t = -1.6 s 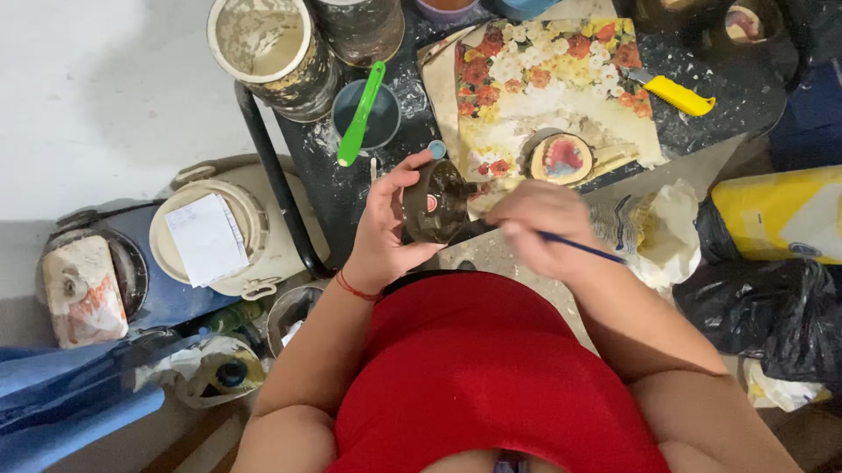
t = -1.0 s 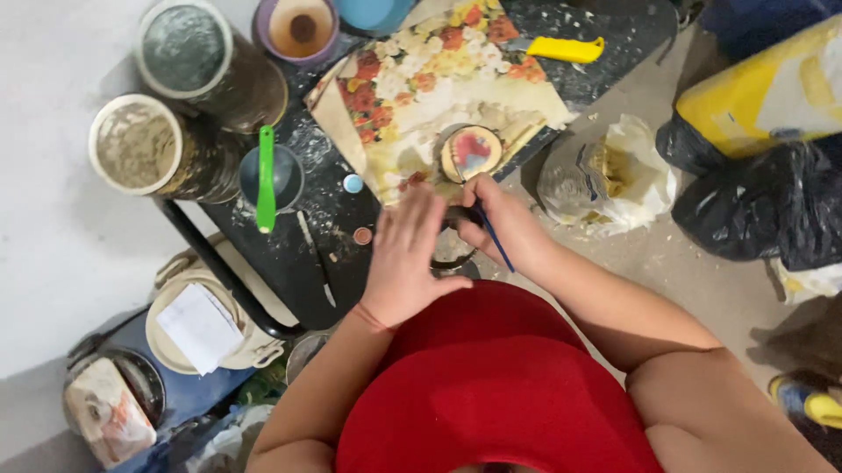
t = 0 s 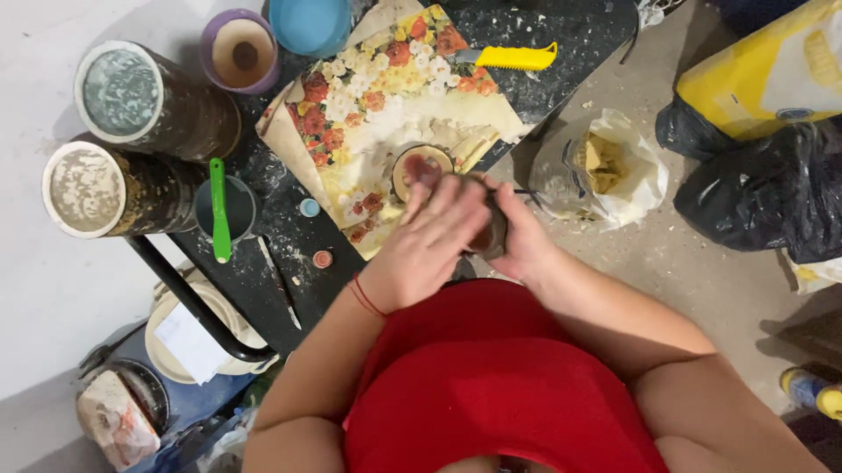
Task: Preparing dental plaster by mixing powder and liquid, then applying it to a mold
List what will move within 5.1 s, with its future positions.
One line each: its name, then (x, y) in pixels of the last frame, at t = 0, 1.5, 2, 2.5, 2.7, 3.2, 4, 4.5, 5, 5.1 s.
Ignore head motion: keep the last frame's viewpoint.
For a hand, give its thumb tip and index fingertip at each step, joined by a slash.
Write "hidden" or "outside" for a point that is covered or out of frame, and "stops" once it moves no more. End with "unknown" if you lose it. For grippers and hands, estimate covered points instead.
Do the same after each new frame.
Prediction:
brass dental flask ring: (484, 223) (434, 168) (434, 140) (429, 125) stops
blue paintbrush: (524, 192) (549, 204) (517, 71) (467, 162) (373, 244) (335, 189) outside outside outside outside
yellow utility knife: (510, 56) (510, 56) (491, 61) (433, 141) (347, 278) (312, 242) outside outside outside outside
small light blue cup: (309, 208) (309, 208) (309, 208) (309, 208) (309, 208) (318, 192) outside hidden hidden hidden
left hand: (455, 248)/(489, 212) (447, 198)/(417, 139) (450, 171)/(420, 119) (436, 207)/(395, 165) (338, 280)/(346, 272) (328, 253)/(316, 255) outside unknown
right hand: (502, 188)/(466, 177) (529, 185)/(535, 186) (515, 90)/(502, 67) (451, 163)/(457, 145) (355, 268)/(364, 252) (327, 200)/(324, 186) outside outside outside outside

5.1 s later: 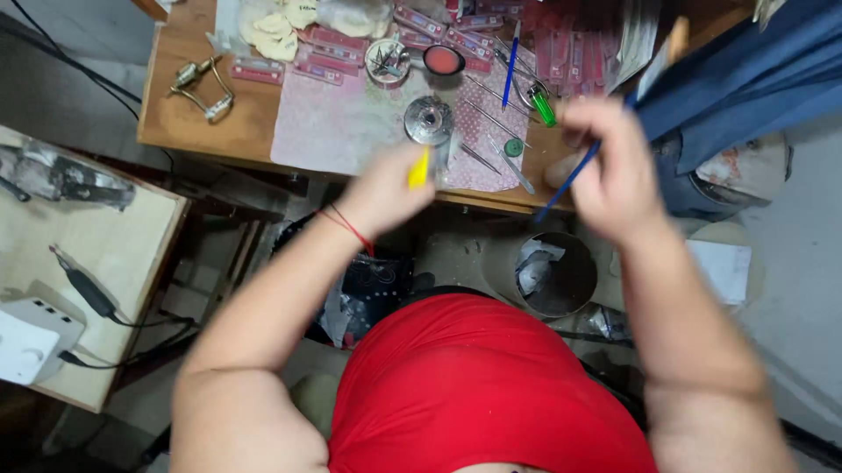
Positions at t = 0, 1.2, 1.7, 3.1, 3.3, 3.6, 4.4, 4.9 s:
blue paintbrush: (599, 142) (546, 234) (725, 431) outside outside (535, 450) (311, 432) (338, 400)
yellow utility knife: (424, 167) hidden (454, 237) stops
wooden tool drawer: (474, 202) (461, 230) (466, 237) stops
beige cloth rag: hidden (267, 427) hidden hidden (291, 454) (279, 465) outside outside
left hand: (431, 186)/(428, 169) (471, 245)/(473, 230) (440, 265)/(451, 225) unknown
right hand: (581, 135)/(559, 118) (557, 256)/(553, 250) (721, 406)/(720, 401) outside unknown

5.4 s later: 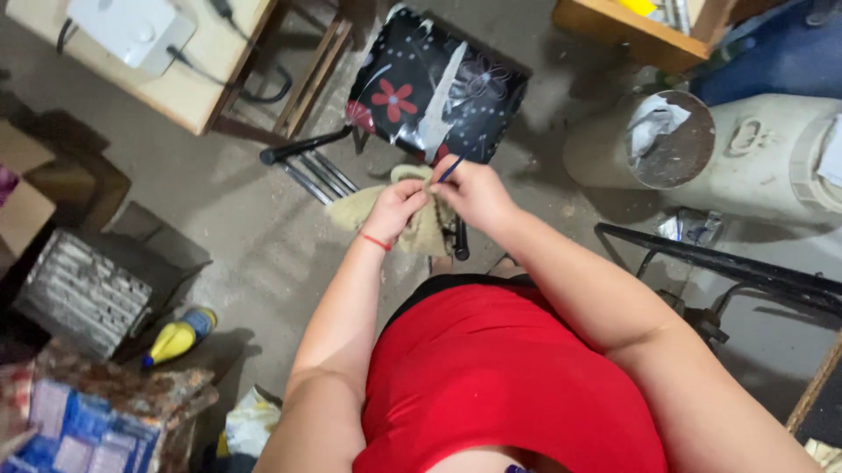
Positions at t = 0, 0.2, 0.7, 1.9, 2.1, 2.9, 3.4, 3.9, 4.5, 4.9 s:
blue paintbrush: (449, 169) (488, 140) (657, 80) hidden hidden hidden hidden hidden hidden hidden
beige cloth rag: (401, 214) (402, 210) (385, 204) (389, 194) (389, 194) hidden hidden hidden hidden hidden
left hand: (429, 195)/(432, 187) (422, 188)/(424, 187) (450, 204)/(435, 194) outside (615, 16)/(611, 9) outside outside (785, 254)/(772, 242) (776, 448)/(765, 449) outside
right hand: (430, 187)/(432, 176) (451, 162)/(454, 155) (662, 56)/(652, 23) outside outside outside outside (727, 445)/(726, 456) (586, 456)/(567, 456) (524, 431)/(518, 442)

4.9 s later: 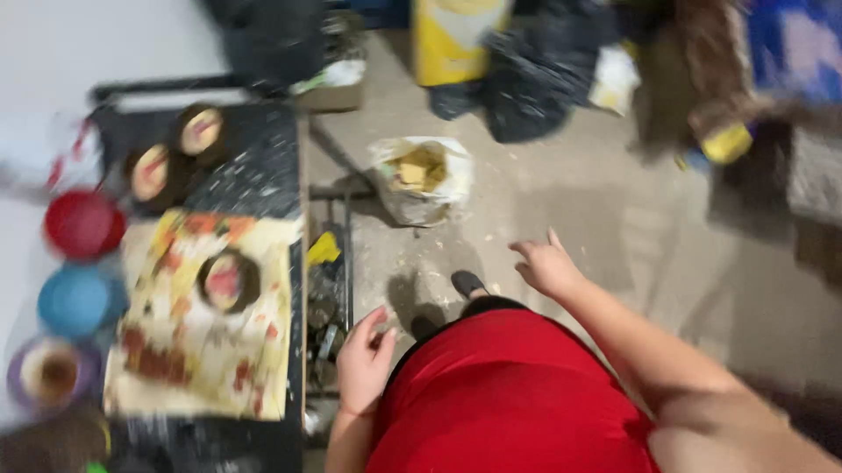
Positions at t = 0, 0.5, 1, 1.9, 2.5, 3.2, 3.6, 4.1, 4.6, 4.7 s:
black-handled scissors: hidden hidden hidden outside outside outside (625, 254) (643, 118) outside outside
left hand: (390, 333)/(382, 311) (392, 393)/(375, 388) outside outside outside outside (595, 265)/(595, 261) (627, 110)/(628, 98) outside outside
right hand: (520, 266)/(511, 247) (428, 244)/(416, 237) (379, 426)/(367, 437) outside outside outside/(523, 444) (644, 257)/(633, 238) (658, 140)/(651, 116) outside outside

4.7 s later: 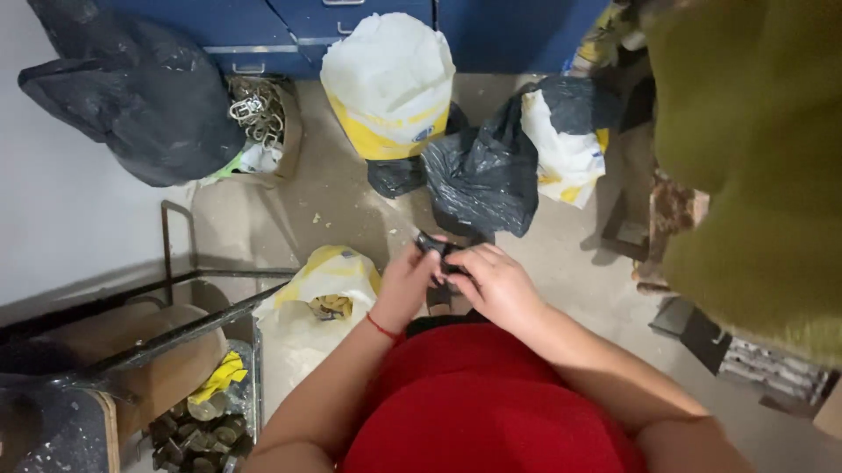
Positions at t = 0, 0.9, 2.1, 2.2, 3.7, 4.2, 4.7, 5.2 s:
black plastic bag: (482, 177) (482, 177) (454, 187) (457, 176) (475, 183) (485, 190) (473, 209) (477, 225)
left hand: (434, 247)/(440, 249) outside (409, 139)/(413, 144) (419, 112)/(420, 118) (424, 211)/(447, 200) (439, 218)/(450, 204) (431, 159)/(439, 157) (436, 218)/(424, 197)
right hand: (448, 277)/(446, 260) (510, 174)/(512, 167) (467, 190)/(460, 179) (475, 193)/(472, 180) (510, 156)/(514, 158) (538, 164)/(535, 177) (528, 155)/(525, 164) (523, 220)/(526, 219)

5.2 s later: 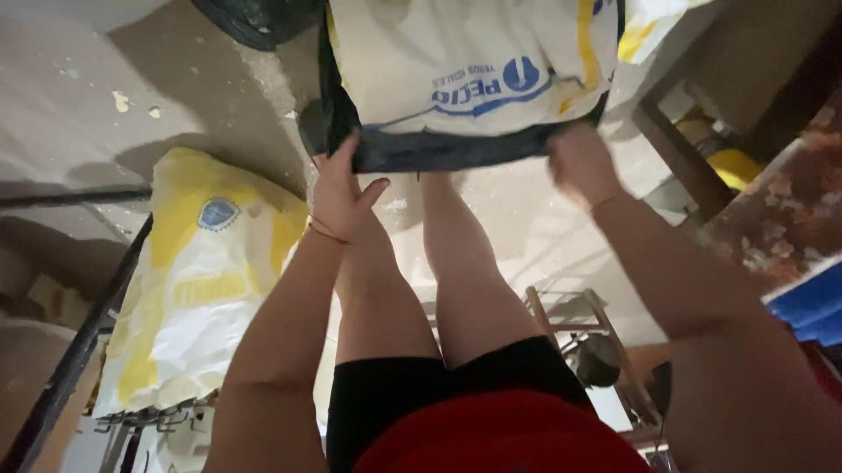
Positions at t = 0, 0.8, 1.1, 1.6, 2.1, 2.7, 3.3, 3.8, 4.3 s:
black plastic bag: (460, 147) (477, 133) (474, 156) (474, 156) (474, 156) (474, 156) (474, 156) (474, 156) (511, 38)
white and yellow plaster sack: (471, 63) (482, 47) (482, 62) (496, 52) (496, 50) (485, 62) (505, 80) (498, 63) (533, 182)
left hand: (385, 178)/(354, 129) (402, 93)/(369, 82) (365, 89)/(337, 90) (339, 59)/(322, 66) (327, 46)/(305, 68) (384, 64)/(345, 67) (390, 55)/(347, 38) (351, 51)/(353, 54) (411, 218)/(391, 189)
right hand: (549, 151)/(554, 152) (556, 85)/(601, 38) (611, 41)/(624, 71) (635, 23)/outside outside (562, 100)/(603, 102) (640, 107)/(636, 24) (690, 2)/outside (643, 206)/(645, 179)

